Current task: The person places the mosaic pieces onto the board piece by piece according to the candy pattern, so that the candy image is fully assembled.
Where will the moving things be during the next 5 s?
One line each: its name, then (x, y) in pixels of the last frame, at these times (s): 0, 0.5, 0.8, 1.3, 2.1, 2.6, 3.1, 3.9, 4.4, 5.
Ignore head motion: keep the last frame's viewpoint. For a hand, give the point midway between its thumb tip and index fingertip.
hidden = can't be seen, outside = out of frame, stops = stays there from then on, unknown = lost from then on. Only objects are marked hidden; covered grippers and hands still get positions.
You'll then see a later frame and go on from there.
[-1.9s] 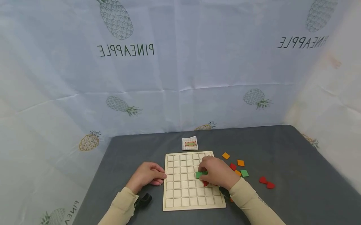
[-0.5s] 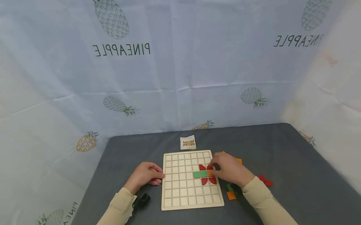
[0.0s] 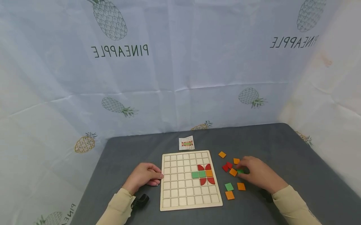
green square tile: (240, 172) (241, 172) (240, 170) (205, 167) (188, 175) stops
green square tile: (229, 187) (229, 187) (229, 187) (229, 187) (229, 187) (229, 187) (229, 187) (229, 187) (228, 185) (207, 174)
right hand: (238, 176) (242, 177) (241, 175) (207, 172) (188, 178) (188, 179) (197, 175) (233, 190) (230, 190) (209, 178)

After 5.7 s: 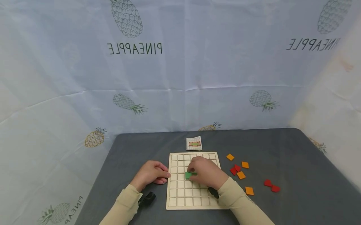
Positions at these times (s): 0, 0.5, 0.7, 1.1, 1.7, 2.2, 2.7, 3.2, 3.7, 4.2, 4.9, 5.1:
orange square tile: (245, 165) (245, 165) (245, 165) (245, 165) hidden hidden (246, 164) (245, 164) (224, 163) (203, 169) stops
right hand: (188, 179) (189, 180) (188, 180) (188, 180) (215, 168) (241, 164) (248, 167) (248, 168) (226, 166) (204, 173) stops

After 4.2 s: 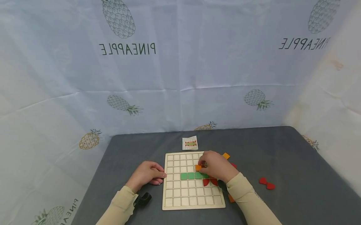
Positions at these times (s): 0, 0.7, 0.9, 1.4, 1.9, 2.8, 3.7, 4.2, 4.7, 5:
orange square tile: (231, 199) (231, 199) (231, 199) (231, 199) (231, 199) (232, 196) (203, 182) (199, 183) stops
right hand: (199, 172) (197, 171) (197, 172) (219, 180) (235, 202) (232, 203) (204, 186) (201, 187) (200, 186) (202, 184)

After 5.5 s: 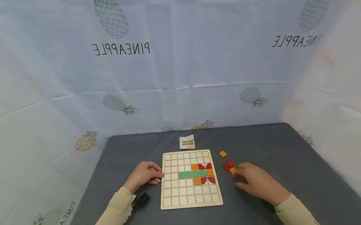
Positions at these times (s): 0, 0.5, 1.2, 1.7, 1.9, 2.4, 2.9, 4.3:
orange square tile: hidden (241, 185) (206, 169) (191, 165) (189, 166) stops
right hand: (236, 186) (243, 193) (207, 173) (190, 170) (188, 170) (188, 171) (193, 166) (224, 158)

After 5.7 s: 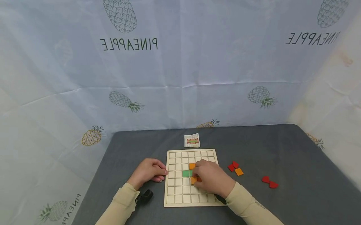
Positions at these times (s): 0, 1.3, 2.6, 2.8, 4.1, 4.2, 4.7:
red quarter-circle tile: (235, 164) hidden (237, 162) (232, 159) (186, 165) stops
right hand: (195, 184) (230, 166) (238, 165) (233, 163) (186, 169) stops

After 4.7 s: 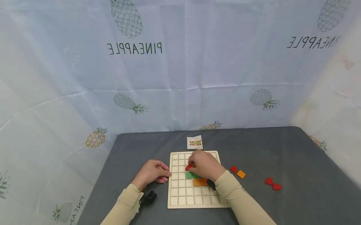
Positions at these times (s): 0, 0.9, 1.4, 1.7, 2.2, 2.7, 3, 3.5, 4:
red quarter-circle tile: (277, 187) (277, 187) (277, 187) (277, 187) (277, 187) (279, 188) (279, 189) (278, 191) (265, 187)
right hand: (189, 171) (199, 165) (236, 166) (257, 172) (275, 184) (280, 193) (281, 196) (282, 197) (267, 193)

